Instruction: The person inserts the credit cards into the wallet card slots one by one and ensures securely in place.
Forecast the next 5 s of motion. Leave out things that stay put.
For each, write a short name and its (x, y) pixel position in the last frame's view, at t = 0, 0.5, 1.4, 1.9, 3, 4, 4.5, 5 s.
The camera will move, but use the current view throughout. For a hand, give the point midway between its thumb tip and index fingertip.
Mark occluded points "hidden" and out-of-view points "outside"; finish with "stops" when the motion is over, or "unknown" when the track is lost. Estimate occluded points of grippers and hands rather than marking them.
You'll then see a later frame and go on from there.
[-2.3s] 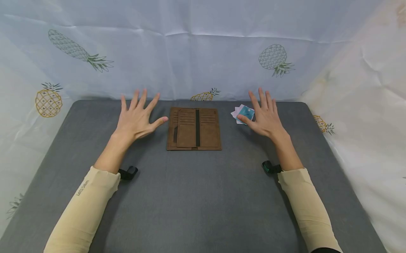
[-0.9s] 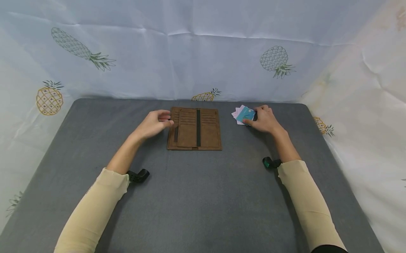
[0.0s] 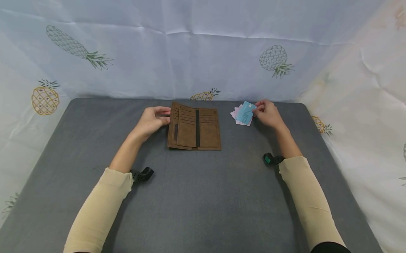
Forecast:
blue credit card: (246, 112) (239, 109) (213, 110) (209, 115) (209, 120) (209, 124) stops
right hand: (256, 107) (248, 102) (218, 101) (213, 106) (214, 116) (214, 121) (217, 117) (239, 108)

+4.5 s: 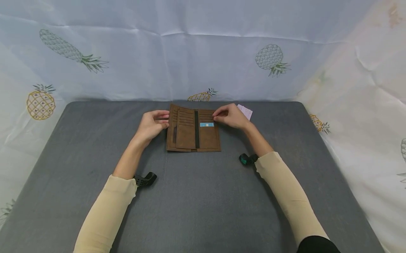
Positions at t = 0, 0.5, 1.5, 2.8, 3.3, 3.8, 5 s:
pink credit card: (245, 113) (245, 113) (243, 114) (216, 105) (202, 105) (189, 110) (185, 116)
right hand: (214, 118) (236, 108) (248, 113) (220, 95) (205, 95) (191, 101) (186, 109)

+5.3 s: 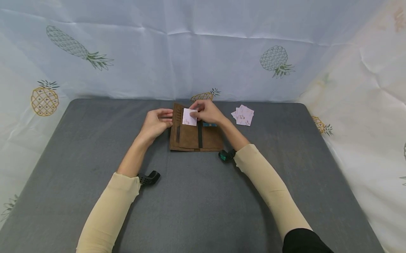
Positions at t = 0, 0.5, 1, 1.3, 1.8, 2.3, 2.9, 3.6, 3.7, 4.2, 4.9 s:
pink credit card: (245, 115) (245, 115) (245, 115) (245, 115) (245, 115) (245, 115) (245, 115) (246, 115) (247, 114) (237, 108) (216, 109)
right hand: (189, 112) (188, 118) (188, 122) (188, 120) (198, 112) (225, 101) (249, 104) (251, 114) (251, 113) (246, 101) (225, 104)

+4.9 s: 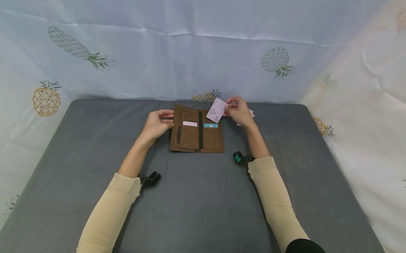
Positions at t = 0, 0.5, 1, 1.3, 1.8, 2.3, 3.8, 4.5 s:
pink credit card: (217, 110) (214, 112) (213, 114) (212, 115) (211, 118) (211, 120) stops
right hand: (225, 105) (221, 106) (217, 110) (216, 111) (214, 115) (214, 119) (223, 112) (245, 114)

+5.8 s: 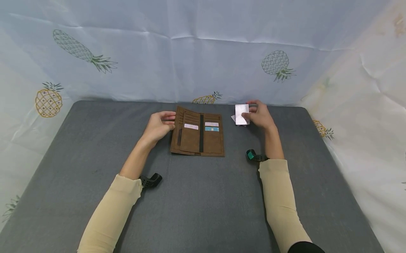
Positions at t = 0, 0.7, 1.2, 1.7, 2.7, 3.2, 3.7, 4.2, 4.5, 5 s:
pink credit card: (242, 115) (226, 109) (209, 108) (198, 111) (192, 114) (192, 117) (191, 120) stops
right hand: (245, 108) (231, 103) (213, 99) (201, 104) (195, 107) (195, 115) (195, 119) stops

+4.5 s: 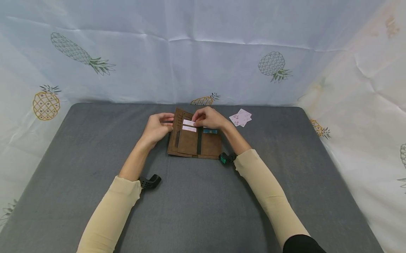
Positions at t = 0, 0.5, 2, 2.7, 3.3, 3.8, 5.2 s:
pink credit card: (240, 118) (240, 118) (239, 118) (240, 117) (241, 116) (236, 112) (215, 113)
right hand: (192, 124) (192, 122) (242, 113) (242, 118) (243, 115) (239, 106) (218, 109)

